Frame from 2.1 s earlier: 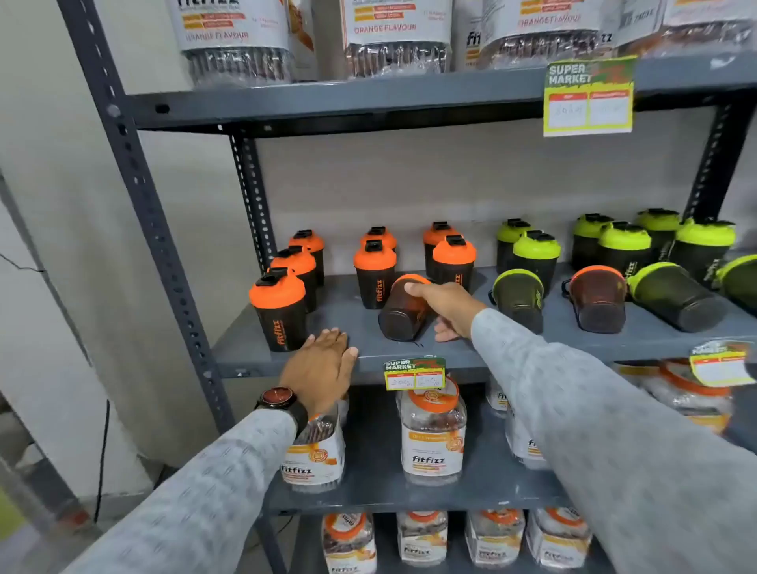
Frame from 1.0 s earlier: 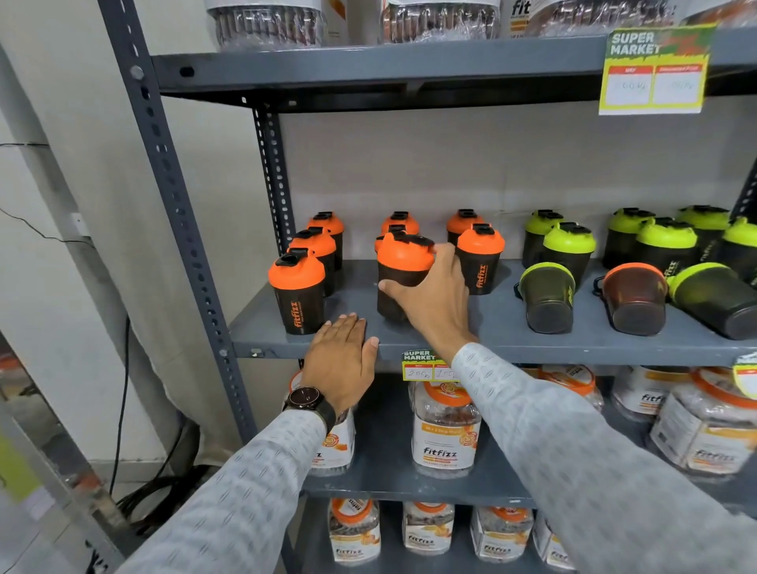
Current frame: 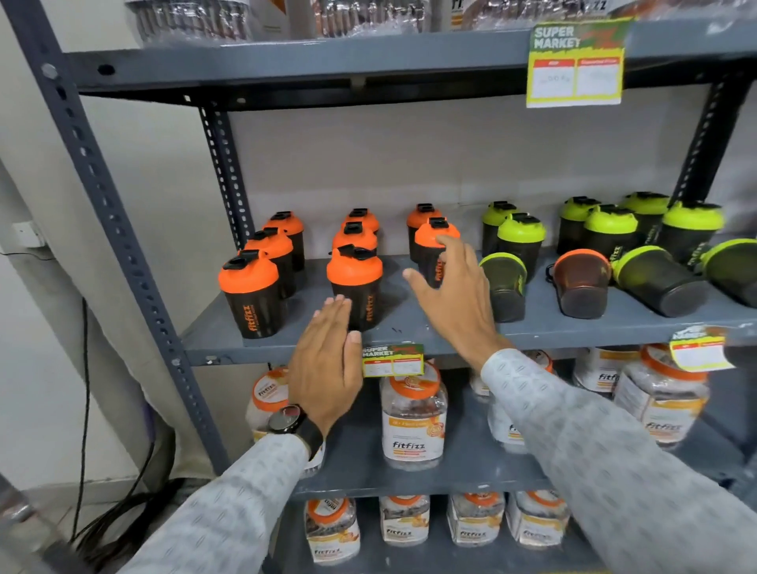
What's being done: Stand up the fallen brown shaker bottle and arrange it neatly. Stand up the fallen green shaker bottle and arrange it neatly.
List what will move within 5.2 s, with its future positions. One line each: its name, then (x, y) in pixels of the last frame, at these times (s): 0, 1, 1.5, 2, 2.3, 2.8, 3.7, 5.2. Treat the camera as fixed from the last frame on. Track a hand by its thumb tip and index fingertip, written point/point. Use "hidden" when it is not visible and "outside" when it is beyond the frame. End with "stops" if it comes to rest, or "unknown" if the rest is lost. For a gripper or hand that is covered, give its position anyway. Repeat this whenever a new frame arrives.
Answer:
brown shaker bottle with orange lid: (581, 283) (580, 281) (534, 215) (442, 264) (450, 274) stops
dark shaker bottle with green lid: (505, 286) (505, 286) (505, 286) (505, 286) (505, 286) (509, 282) (516, 274) (513, 270)
left hand: (350, 332)/(343, 301) (441, 321)/(421, 309) (439, 325)/(415, 309) (440, 330)/(412, 309) (441, 331)/(412, 309) (441, 329)/(415, 310) (441, 330)/(415, 310) (601, 306)/(578, 286)
right hand: (409, 272)/(438, 239) (559, 269)/(585, 278) (513, 224)/(526, 222) (421, 287)/(459, 263) (428, 298)/(469, 271) (507, 253)/(523, 217) (515, 260)/(527, 271) (658, 253)/(658, 237)

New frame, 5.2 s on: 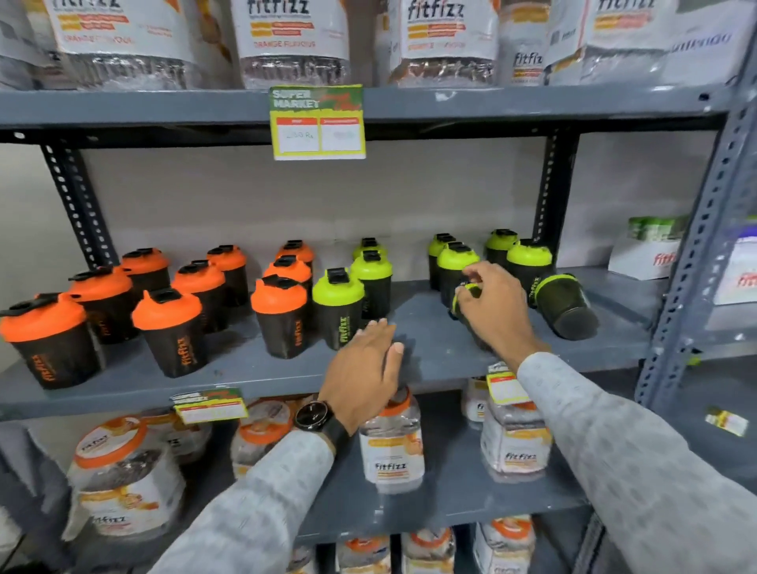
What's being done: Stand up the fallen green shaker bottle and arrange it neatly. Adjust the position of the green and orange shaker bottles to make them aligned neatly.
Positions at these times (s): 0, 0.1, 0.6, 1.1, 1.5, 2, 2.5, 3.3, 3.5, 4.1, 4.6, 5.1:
dark shaker bottle with green lid: (472, 312) (481, 315) (476, 313) (474, 297) (468, 305) (467, 304) (467, 304) (467, 304) (467, 304) (469, 296) (484, 296) (492, 295)
dark shaker bottle with green lid: (564, 307) (564, 307) (564, 307) (564, 307) (564, 307) (557, 307) (557, 302) (549, 298) (552, 299) (548, 296) (570, 293) (575, 292)
left hand: (397, 345)/(391, 325) (416, 339)/(404, 321) (421, 347)/(403, 332) (419, 348)/(401, 334) (419, 348)/(402, 334) (436, 346)/(420, 329) (436, 347)/(419, 330) (436, 346)/(421, 328) (433, 335)/(421, 319) (519, 310)/(458, 294) (514, 310)/(465, 289) (517, 310)/(467, 289)
right hand: (462, 291)/(466, 276) (481, 286)/(489, 279) (466, 298)/(481, 300) (464, 305)/(496, 270) (458, 320)/(492, 279) (548, 273)/(564, 271) (544, 289)/(564, 299) (535, 321)/(571, 291) (541, 326)/(597, 286) (544, 314)/(581, 278) (557, 311)/(588, 290) (552, 310)/(595, 295)

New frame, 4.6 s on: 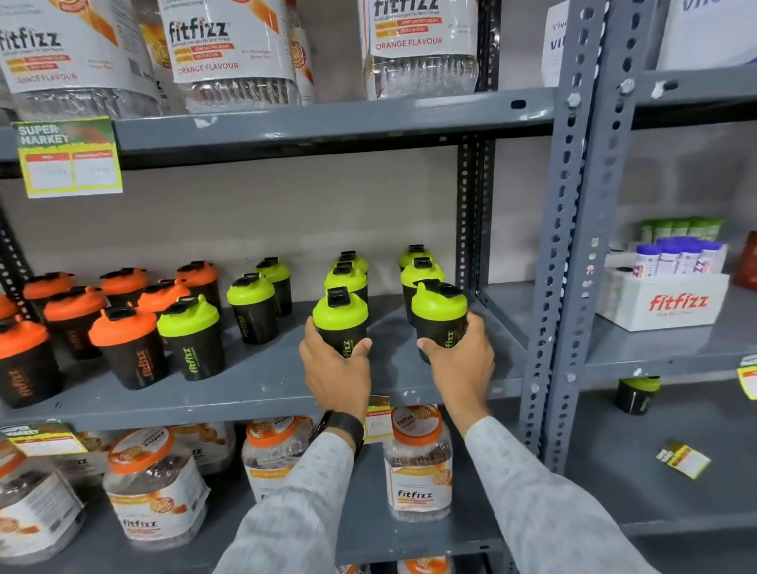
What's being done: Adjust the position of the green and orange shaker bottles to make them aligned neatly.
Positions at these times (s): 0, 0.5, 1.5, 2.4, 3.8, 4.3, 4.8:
dark shaker bottle with green lid: (193, 337) (193, 337) (193, 337) (193, 337) (193, 337) (190, 333) (223, 338)
dark shaker bottle with green lid: (439, 320) (439, 319) (432, 323) (435, 322) (414, 327) stops
left hand: (368, 340)/(314, 317) (371, 340)/(318, 317) (359, 369)/(318, 344) (371, 351)/(320, 336) (134, 370)/(83, 347) (145, 364)/(100, 341) (122, 378)/(93, 342)
right hand: (419, 340)/(458, 317) (412, 340)/(461, 323) (424, 374)/(468, 338) (414, 353)/(459, 328) (154, 370)/(209, 329) (169, 362)/(217, 321) (202, 368)/(248, 328)

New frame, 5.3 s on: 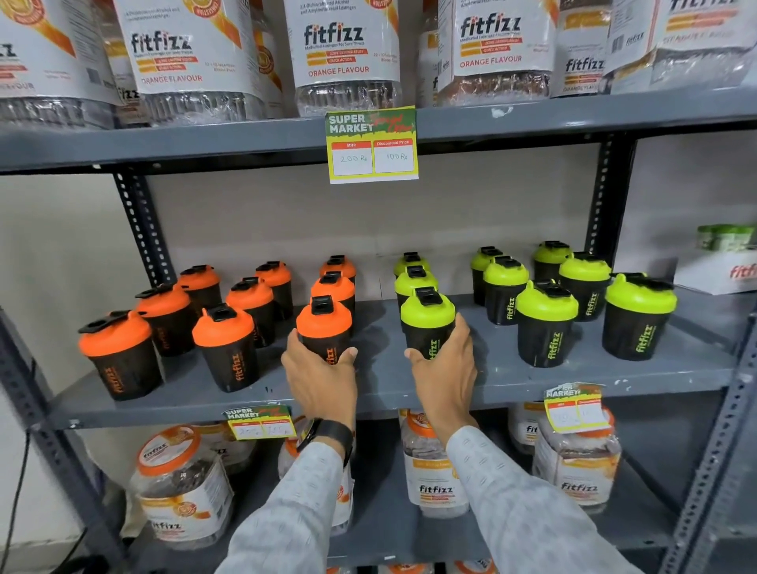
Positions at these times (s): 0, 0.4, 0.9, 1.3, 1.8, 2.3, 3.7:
left hand: (358, 352)/(301, 330) (352, 354)/(306, 326) (352, 353)/(302, 328) (354, 353)/(308, 333) (353, 355)/(307, 334) (276, 373)/(239, 355) (140, 374)/(90, 351)
right hand: (407, 352)/(459, 315) (409, 352)/(455, 323) (405, 353)/(453, 322) (407, 354)/(455, 323) (408, 356)/(457, 324) (398, 370)/(442, 335) (191, 371)/(243, 344)

